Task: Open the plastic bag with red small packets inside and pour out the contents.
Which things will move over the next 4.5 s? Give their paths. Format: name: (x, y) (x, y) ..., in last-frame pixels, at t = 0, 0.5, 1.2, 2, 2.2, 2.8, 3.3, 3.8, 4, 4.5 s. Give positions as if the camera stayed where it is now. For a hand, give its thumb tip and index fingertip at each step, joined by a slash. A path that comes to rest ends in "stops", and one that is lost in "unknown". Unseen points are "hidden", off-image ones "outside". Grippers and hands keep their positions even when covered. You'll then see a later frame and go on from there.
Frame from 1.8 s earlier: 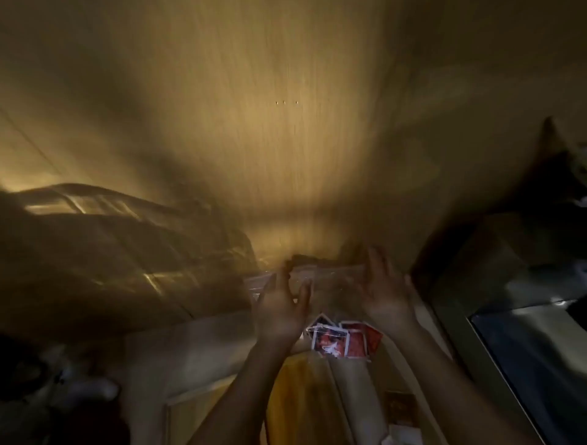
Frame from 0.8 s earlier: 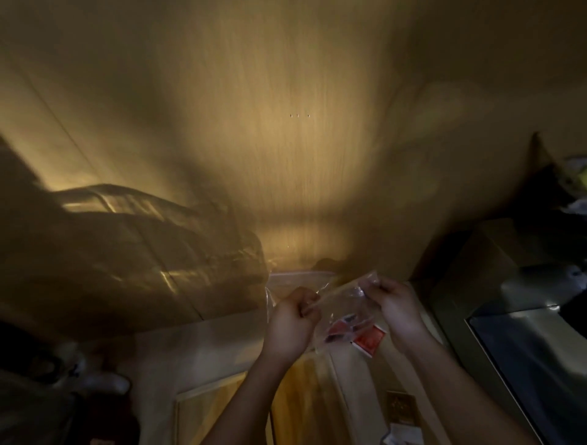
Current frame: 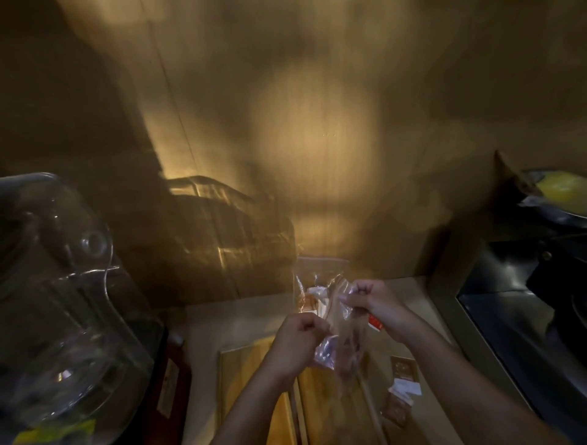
clear zip bag for red packets: (341, 328) (335, 376) (335, 387) (331, 392) (330, 393) (331, 389) (337, 388) (332, 395) (328, 387) (332, 379)
bunch of red packets: (345, 353) (339, 404) (342, 416) (339, 417) (340, 415) (337, 424) (340, 416) (333, 412) (331, 400) (323, 383)
left hand: (325, 325)/(334, 334) (318, 368)/(333, 373) (339, 345)/(325, 371) (338, 361)/(333, 387) (330, 367)/(337, 393) (332, 383)/(329, 393) (321, 379)/(316, 377) (320, 367)/(312, 377) (295, 352)/(289, 366) (372, 410)/(337, 374)
right hand: (337, 298)/(350, 302) (323, 334)/(328, 331) (320, 380)/(323, 366) (336, 384)/(335, 399) (332, 384)/(332, 395) (325, 379)/(346, 391) (342, 368)/(350, 374) (332, 361)/(337, 367) (355, 345)/(362, 361) (351, 356)/(364, 376)

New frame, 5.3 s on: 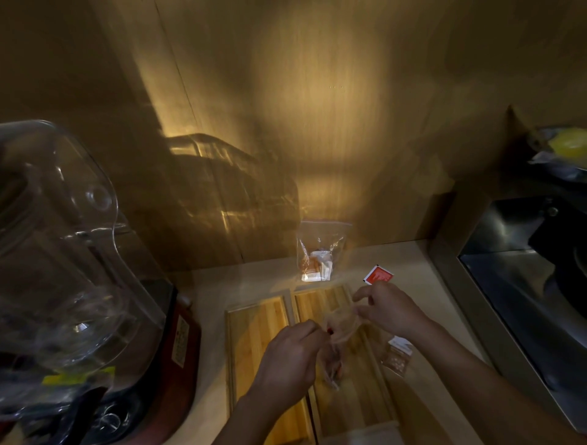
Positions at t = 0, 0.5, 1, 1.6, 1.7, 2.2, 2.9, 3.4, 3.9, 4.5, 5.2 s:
clear zip bag for red packets: (338, 339) (342, 340) (343, 356) (338, 353) (337, 352) (335, 337) (333, 324) (331, 335) (337, 341) (349, 392) (348, 363)
bunch of red packets: (333, 360) (334, 353) (353, 404) (351, 397) (349, 398) (336, 370) (328, 340) (330, 349) (328, 342) (331, 355) (328, 343)
left hand: (318, 342)/(332, 344) (310, 331)/(313, 339) (294, 306)/(304, 304) (328, 358)/(307, 356) (346, 391)/(317, 359) (323, 368)/(313, 358) (307, 342)/(309, 346) (312, 364)/(312, 365) (306, 351)/(317, 356) (327, 383)/(331, 408) (324, 368)/(332, 372)
right hand: (354, 305)/(349, 297) (381, 323)/(387, 326) (358, 290)/(364, 297) (369, 351)/(372, 356) (365, 366)/(373, 372) (351, 377)/(364, 369) (363, 338)/(367, 346) (362, 362)/(361, 368) (369, 347)/(370, 362) (380, 373)/(365, 390) (368, 343)/(373, 353)

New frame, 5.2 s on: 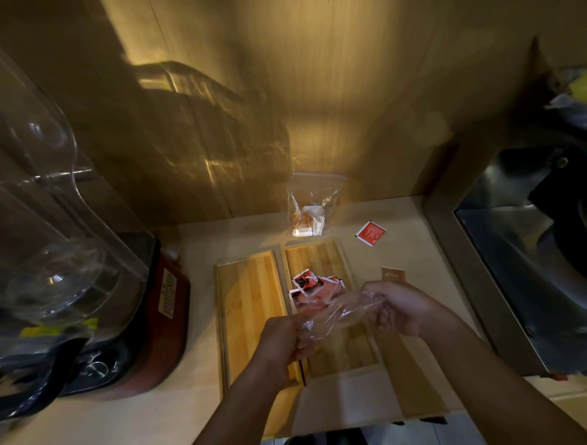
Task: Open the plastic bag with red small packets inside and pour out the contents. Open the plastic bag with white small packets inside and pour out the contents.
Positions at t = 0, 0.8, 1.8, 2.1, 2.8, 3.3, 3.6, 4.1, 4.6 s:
clear zip bag for red packets: (338, 314) (333, 291) (400, 268) (409, 275) hidden hidden hidden hidden (402, 286)
clear zip bag for white packets: (314, 205) (314, 205) (314, 205) (314, 205) (315, 202) (319, 190) (318, 192) (310, 253) (273, 287)
bunch of red packets: (317, 295) (321, 309) stops
bunch of white and brown packets: (308, 221) (308, 221) (308, 221) (308, 221) (309, 220) (319, 207) (319, 215) (315, 269) (293, 309)
left hand: (314, 319)/(321, 322) (294, 289)/(287, 302) (369, 293)/(379, 289) (380, 304)/(383, 306) (297, 194)/(290, 195) (301, 191)/(303, 176) (304, 165)/(304, 175) (285, 238)/(294, 241) (251, 275)/(260, 286)
right hand: (358, 295)/(363, 304) (367, 274)/(383, 288) (431, 288)/(433, 284) (438, 315)/(442, 320) (328, 194)/(332, 188) (331, 185)/(331, 182) (323, 173)/(323, 171) (312, 225)/(319, 229) (278, 254)/(281, 251)

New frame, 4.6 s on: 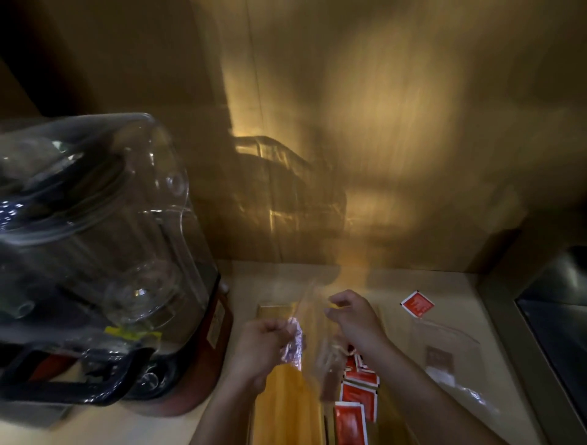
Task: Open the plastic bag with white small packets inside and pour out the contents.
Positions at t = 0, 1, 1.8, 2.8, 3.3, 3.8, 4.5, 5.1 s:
clear zip bag for white packets: (314, 339) (293, 355) (292, 363) (297, 360) (306, 361) (303, 370) (303, 363) (300, 369)
bunch of white and brown packets: (328, 367) hidden (290, 389) hidden hidden (301, 394) (307, 385) (303, 381)
left hand: (296, 323)/(303, 336) (300, 369)/(288, 371) (289, 363)/(296, 366) (300, 355)/(286, 375) (297, 370)/(300, 373) (303, 374)/(301, 378) (298, 357)/(299, 349) (270, 355)/(276, 335)
right hand: (323, 307)/(326, 305) (293, 368)/(282, 375) (279, 351)/(289, 362) (293, 359)/(296, 364) (296, 385)/(295, 389) (303, 369)/(312, 384) (303, 362)/(302, 366) (310, 348)/(326, 354)

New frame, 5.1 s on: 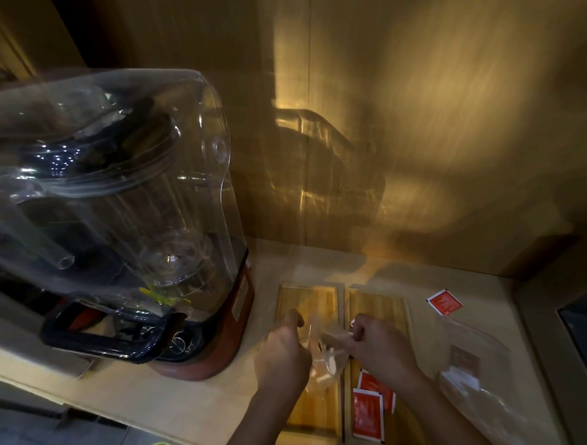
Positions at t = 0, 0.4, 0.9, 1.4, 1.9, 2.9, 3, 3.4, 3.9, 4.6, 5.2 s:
clear zip bag for white packets: (325, 353) (329, 352) (329, 346) (337, 338) (316, 358) (299, 345) (300, 346) (298, 333) (303, 342) (300, 342) (299, 352)
bunch of white and brown packets: (326, 365) (328, 364) (321, 357) (317, 364) (313, 372) (304, 384) (305, 385) (307, 370) (308, 367) (298, 320) (300, 337)
left hand: (297, 335)/(303, 316) (323, 325)/(321, 329) (312, 307)/(298, 299) (328, 366)/(328, 349) (297, 354)/(282, 363) (279, 344)/(264, 335) (283, 359)/(270, 355) (283, 363)/(275, 356) (284, 372)/(280, 371) (272, 359)/(270, 364) (272, 321)/(263, 338)
right hand: (337, 334)/(353, 342) (330, 328)/(336, 340) (353, 315)/(364, 338) (350, 319)/(350, 287) (346, 330)/(347, 336) (326, 336)/(330, 332) (324, 354)/(325, 354) (328, 357)/(325, 361) (328, 375)/(321, 381) (323, 357)/(330, 374) (331, 321)/(341, 349)

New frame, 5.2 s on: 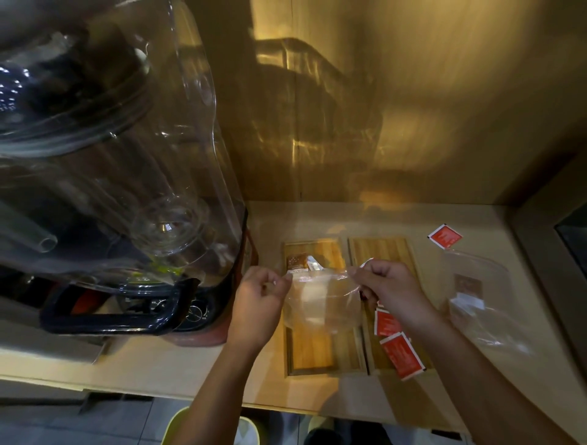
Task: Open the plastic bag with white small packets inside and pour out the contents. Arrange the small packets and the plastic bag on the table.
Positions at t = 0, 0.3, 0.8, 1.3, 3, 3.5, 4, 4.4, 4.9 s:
clear zip bag for red packets: (481, 301) (481, 301) (481, 301) (481, 301) (452, 276) (457, 251) (467, 279) (471, 304) (479, 309)
clear zip bag for white packets: (321, 299) (324, 298) (403, 250) (493, 303) (442, 257) (441, 233) (457, 267) (466, 297) (473, 302)
pair of brown-and-white packets: (468, 300) (468, 300) (468, 300) (468, 300) (468, 300) (474, 310) (492, 317) (541, 278) (512, 290)
left hand: (288, 275)/(283, 292) (291, 265)/(286, 283) (367, 235)/(369, 246) (459, 300)/(462, 304) unknown
right hand: (348, 265)/(363, 289) (350, 255)/(365, 280) (438, 235)/(437, 252) (532, 315)/(524, 309) (486, 284)/(483, 286) (467, 291)/(460, 282) (481, 307)/(481, 303) (521, 274)/(539, 272) (499, 285)/(502, 279)

